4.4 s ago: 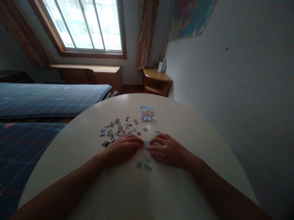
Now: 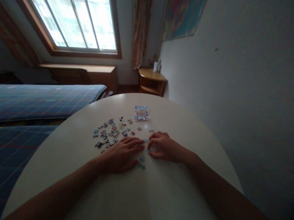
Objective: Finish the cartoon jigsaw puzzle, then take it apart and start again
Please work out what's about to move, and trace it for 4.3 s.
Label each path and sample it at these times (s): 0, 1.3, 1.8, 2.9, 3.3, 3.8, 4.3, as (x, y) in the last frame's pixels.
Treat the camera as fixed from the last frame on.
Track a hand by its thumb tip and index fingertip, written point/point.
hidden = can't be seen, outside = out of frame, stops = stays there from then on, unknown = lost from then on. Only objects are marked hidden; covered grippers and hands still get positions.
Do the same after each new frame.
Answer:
light blue puzzle piece: (149, 151) (150, 145) (151, 144) (152, 141) (152, 142) (155, 146) (155, 146)
left hand: (137, 162)/(147, 149) (137, 162)/(146, 150) (137, 160)/(145, 149) (137, 160)/(146, 149) (136, 160)/(146, 149) (132, 145)/(135, 145) (131, 145)/(135, 145)
right hand: (150, 154)/(149, 150) (149, 148)/(150, 143) (152, 146)/(152, 142) (152, 143)/(153, 140) (153, 144)/(154, 141) (167, 139)/(166, 136) (168, 136)/(163, 136)

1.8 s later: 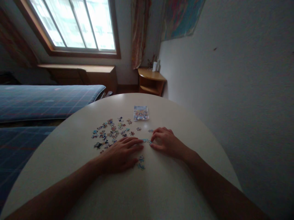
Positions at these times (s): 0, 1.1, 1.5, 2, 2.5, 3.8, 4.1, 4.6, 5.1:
light blue strip of joined puzzle pieces: (144, 141) (144, 141) (144, 141) (144, 141) (144, 141) (144, 141) (144, 141) (139, 141) (137, 142)
light blue puzzle piece: (151, 144) (151, 141) (152, 142) (157, 156) stops
left hand: (136, 160)/(145, 149) (137, 160)/(146, 149) (136, 160)/(145, 149) (131, 145)/(135, 145) (130, 145)/(134, 145) (124, 136)/(128, 131) (125, 137)/(129, 133) (127, 133)/(129, 134) (125, 131)/(126, 128)
right hand: (152, 146)/(151, 142) (151, 142)/(153, 140) (152, 144)/(153, 141) (166, 139)/(166, 136) (167, 136)/(162, 136) (156, 138)/(153, 136) (155, 139)/(152, 136) (152, 145)/(148, 141) (152, 146)/(147, 140)

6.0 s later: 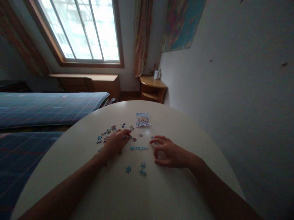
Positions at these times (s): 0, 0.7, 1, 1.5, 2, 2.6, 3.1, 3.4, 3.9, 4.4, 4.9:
blue puzzle piece with a dark spot: (130, 136) (138, 145) (143, 149) (150, 146) (151, 147) (151, 148) (151, 148) stops
left hand: (128, 137)/(131, 133) (139, 146)/(138, 141) (143, 150)/(141, 140) (140, 156)/(145, 153) (140, 159)/(146, 153) (140, 159)/(146, 152) (140, 159)/(146, 153) (140, 159)/(146, 152) (142, 161)/(148, 151) (139, 158)/(144, 153) (133, 156)/(140, 151)
right hand: (156, 163)/(157, 160) (148, 152)/(144, 144) (144, 154)/(141, 149) (153, 149)/(151, 147) (151, 150)/(150, 148) (151, 150)/(150, 148) (151, 151)/(149, 149) (151, 151)/(149, 150) (156, 150)/(154, 147) (158, 148)/(156, 147) (160, 169)/(158, 161)

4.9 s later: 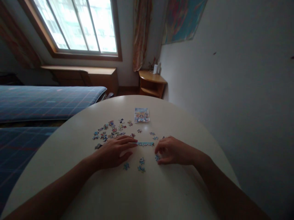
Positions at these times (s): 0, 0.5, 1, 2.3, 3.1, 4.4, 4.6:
left hand: (131, 152)/(139, 147) (136, 164)/(145, 149) (138, 172)/(146, 164) (129, 147)/(133, 147) (125, 143)/(126, 146) (119, 135)/(123, 128) (118, 134)/(121, 130)
right hand: (159, 165)/(157, 157) (157, 158)/(156, 155) (157, 165)/(158, 161) (164, 138)/(160, 136) (166, 141)/(164, 140) (163, 139)/(162, 139) (163, 139)/(162, 139)

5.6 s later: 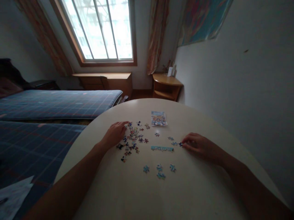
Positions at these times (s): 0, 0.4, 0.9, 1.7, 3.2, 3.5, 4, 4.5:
blue-green puzzle piece: hidden hidden hidden (117, 136) (117, 136) (117, 136) (116, 134) (133, 142)
left hand: (124, 127)/(129, 123) (126, 128)/(131, 125) (129, 128)/(131, 128) (117, 126)/(118, 127) (114, 139)/(115, 138) (112, 137)/(113, 135) (116, 134)/(115, 133) (133, 144)/(135, 144)

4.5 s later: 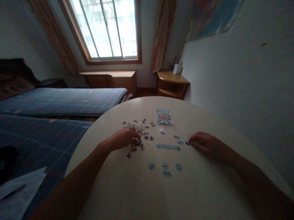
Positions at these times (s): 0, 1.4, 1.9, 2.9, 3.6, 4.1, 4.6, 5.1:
blue-green puzzle piece: (139, 139) (171, 151) (180, 153) stops
left hand: (138, 141)/(141, 141) (165, 152)/(165, 149) (163, 158)/(169, 148) (158, 150)/(163, 150) (155, 147)/(159, 146) (154, 150)/(159, 152) (153, 151)/(161, 151) (151, 148)/(160, 150)
right hand: (191, 143)/(189, 144) (174, 156)/(172, 152) (180, 156)/(179, 152) (184, 156)/(182, 152) (184, 157)/(182, 152) (183, 156)/(181, 152) (184, 155)/(182, 154) (184, 157)/(182, 154)

